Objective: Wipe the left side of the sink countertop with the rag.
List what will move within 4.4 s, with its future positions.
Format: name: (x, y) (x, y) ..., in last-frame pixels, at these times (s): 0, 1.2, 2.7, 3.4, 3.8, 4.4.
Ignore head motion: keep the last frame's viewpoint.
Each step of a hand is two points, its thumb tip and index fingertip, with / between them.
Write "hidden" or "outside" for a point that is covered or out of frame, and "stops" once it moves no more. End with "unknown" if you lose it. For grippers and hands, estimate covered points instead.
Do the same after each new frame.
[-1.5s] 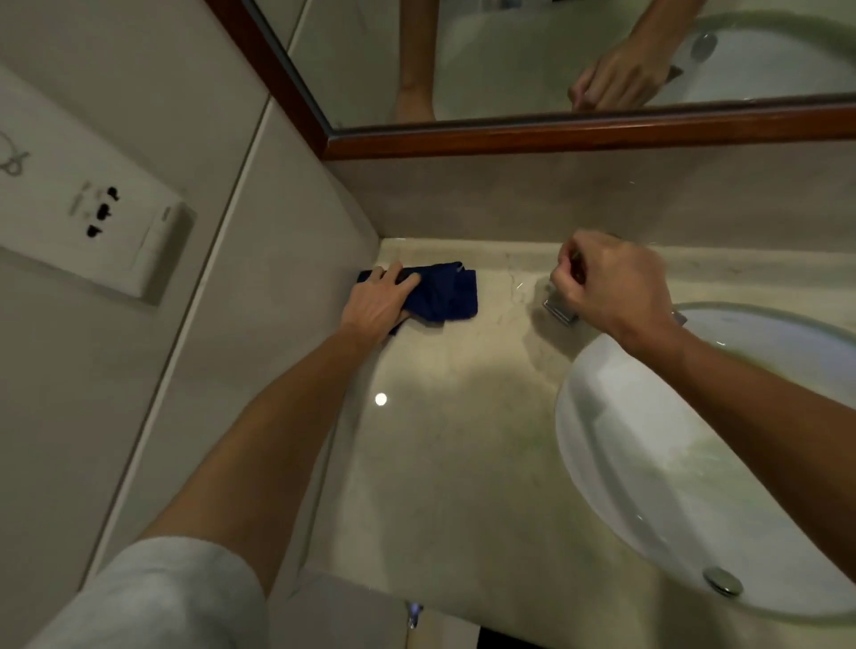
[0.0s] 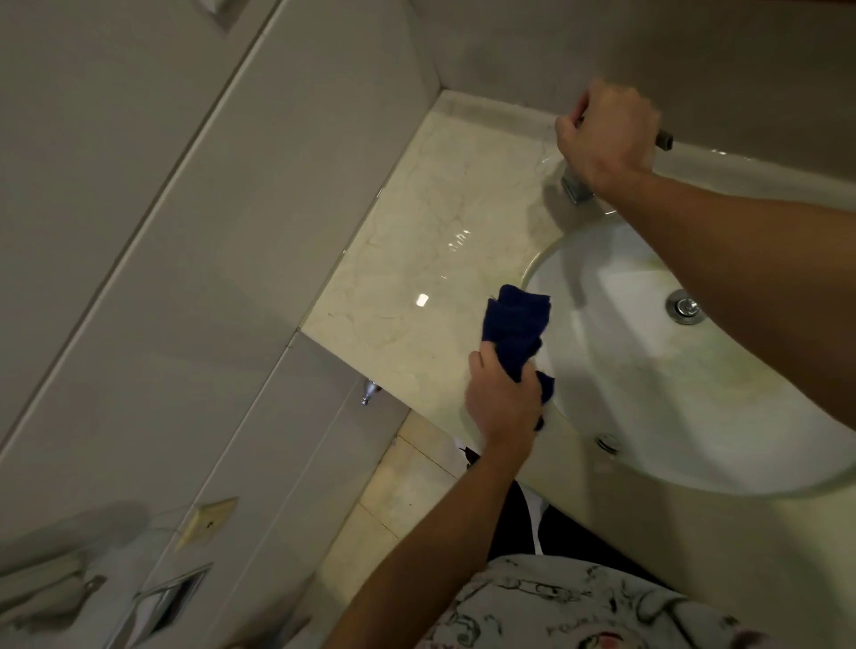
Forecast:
dark blue rag: (516, 337) (412, 226) (503, 154) (498, 189) (522, 128) (535, 196)
left hand: (524, 364)/(506, 355) (408, 245)/(399, 237) (490, 175)/(486, 160) (481, 197)/(477, 185) (512, 138)/(509, 122) (520, 221)/(518, 203)

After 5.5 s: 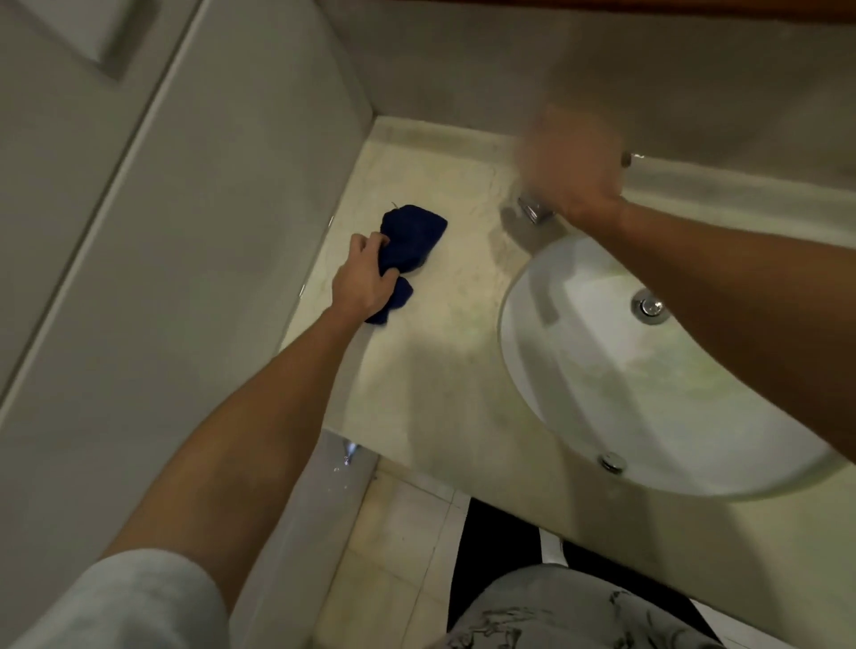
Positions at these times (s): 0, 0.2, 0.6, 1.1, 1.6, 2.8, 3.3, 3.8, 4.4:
dark blue rag: (404, 250) (413, 311) (615, 425) (548, 393) (390, 366) (357, 259) (433, 145) (431, 144) (385, 232)
left hand: (388, 269)/(382, 246) (403, 334)/(390, 313) (618, 453)/(592, 427) (537, 391)/(563, 395) (419, 380)/(387, 370) (361, 238)/(357, 242) (418, 175)/(425, 141) (398, 148)/(407, 121) (359, 256)/(355, 224)
right hand: (534, 135)/(535, 136) (534, 131)/(533, 132) (535, 137)/(532, 138) (526, 141)/(524, 148) (518, 143)/(522, 141) (523, 139)/(526, 148) (526, 147)/(524, 150) (524, 141)/(524, 147) (520, 132)/(527, 138)

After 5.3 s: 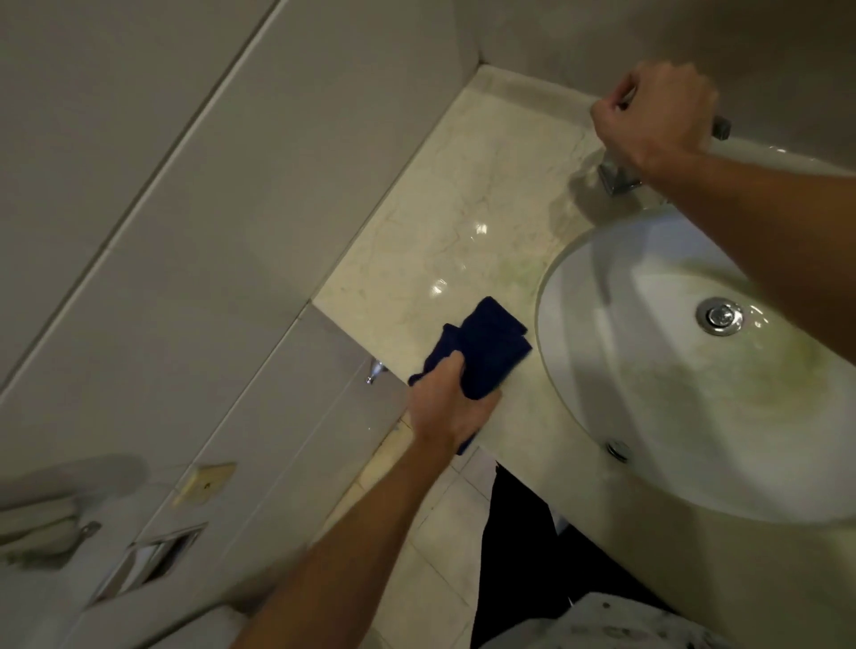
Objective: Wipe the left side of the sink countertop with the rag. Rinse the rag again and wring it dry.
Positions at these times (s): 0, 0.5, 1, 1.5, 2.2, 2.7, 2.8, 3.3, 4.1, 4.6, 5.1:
dark blue rag: (475, 356) (563, 417) (510, 365) (518, 236) (554, 111) (614, 113) (614, 114) (531, 127) (614, 278) (641, 251) (668, 267)
left hand: (494, 388)/(464, 384) (581, 456)/(544, 440) (513, 394)/(483, 372) (514, 263)/(495, 236) (552, 120)/(539, 98) (619, 134)/(611, 109) (616, 133)/(608, 105) (529, 148)/(513, 141) (599, 270)/(603, 254) (642, 278)/(636, 247) (640, 276)/(670, 249)
right hand: (603, 96)/(613, 106) (610, 97)/(617, 106) (612, 90)/(613, 105) (617, 86)/(615, 105) (620, 96)/(618, 102) (618, 93)/(613, 101) (619, 96)/(616, 104) (614, 95)/(611, 104) (612, 89)/(615, 102) (767, 89)/(770, 76) (723, 122)/(726, 114)

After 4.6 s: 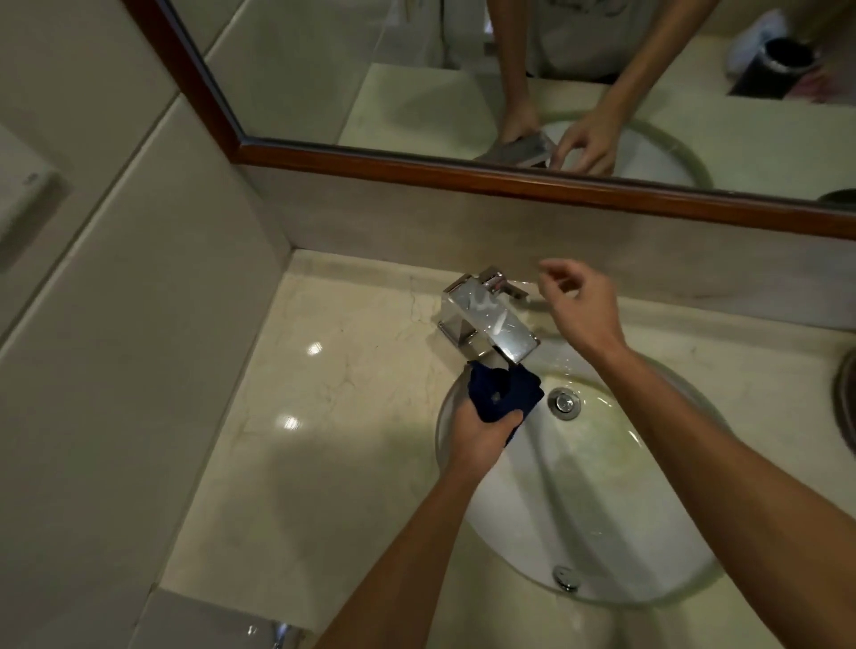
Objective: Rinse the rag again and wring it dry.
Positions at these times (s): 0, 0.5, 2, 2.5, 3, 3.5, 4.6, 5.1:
dark blue rag: (504, 392) (525, 393) (524, 415) (483, 395) (505, 395) (512, 399) (558, 462) (545, 456)
left hand: (516, 417)/(498, 388) (509, 407)/(519, 378) (520, 389)/(513, 388) (508, 403)/(497, 390) (523, 381)/(504, 373) (525, 389)/(509, 379) (522, 396)/(544, 403) (535, 395)/(531, 399)
right hand: (544, 275)/(539, 263) (521, 291)/(519, 283) (515, 440)/(527, 389) (501, 409)/(496, 400) (509, 432)/(508, 394) (571, 340)/(553, 317) (571, 416)/(521, 462) (533, 478)/(540, 479)

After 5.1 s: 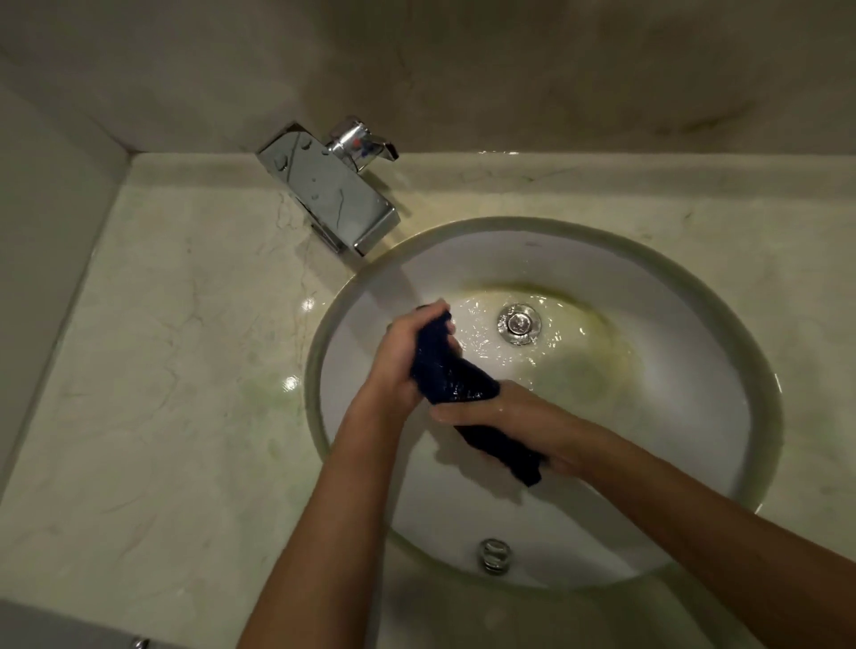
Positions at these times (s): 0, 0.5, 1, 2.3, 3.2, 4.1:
dark blue rag: (464, 391) (480, 397) (499, 412) (522, 387) (453, 408) (499, 390)
left hand: (455, 310)/(450, 316) (482, 361)/(471, 352) (473, 355)/(484, 356) (470, 223)/(500, 183) (465, 351)/(452, 340) (460, 289)/(462, 300)
right hand: (438, 423)/(453, 423) (495, 429)/(497, 399) (506, 469)/(511, 434) (506, 403)/(424, 392) (438, 433)/(460, 424) (489, 413)/(466, 415)

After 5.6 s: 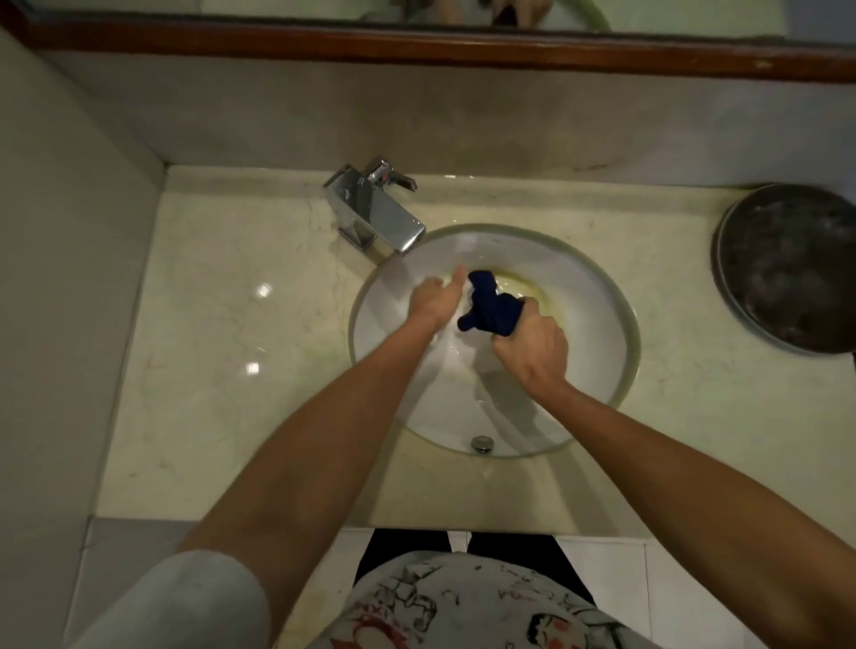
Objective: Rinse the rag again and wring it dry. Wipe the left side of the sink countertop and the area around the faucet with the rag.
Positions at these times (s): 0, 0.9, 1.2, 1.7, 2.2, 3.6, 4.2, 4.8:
dark blue rag: (492, 306) (540, 303) (563, 273) (551, 303) (611, 267) (597, 256) (325, 351) (216, 211)
left hand: (462, 264)/(447, 289) (531, 274)/(533, 280) (575, 230)/(559, 240) (571, 242)/(545, 246) (565, 297)/(553, 264) (521, 245)/(528, 250) (267, 312)/(275, 319) (175, 185)/(116, 134)
right hand: (502, 333)/(520, 310) (554, 283)/(543, 263) (585, 276)/(566, 257) (556, 273)/(575, 161) (618, 213)/(632, 213) (671, 190)/(656, 189) (383, 313)/(381, 310) (259, 190)/(298, 168)

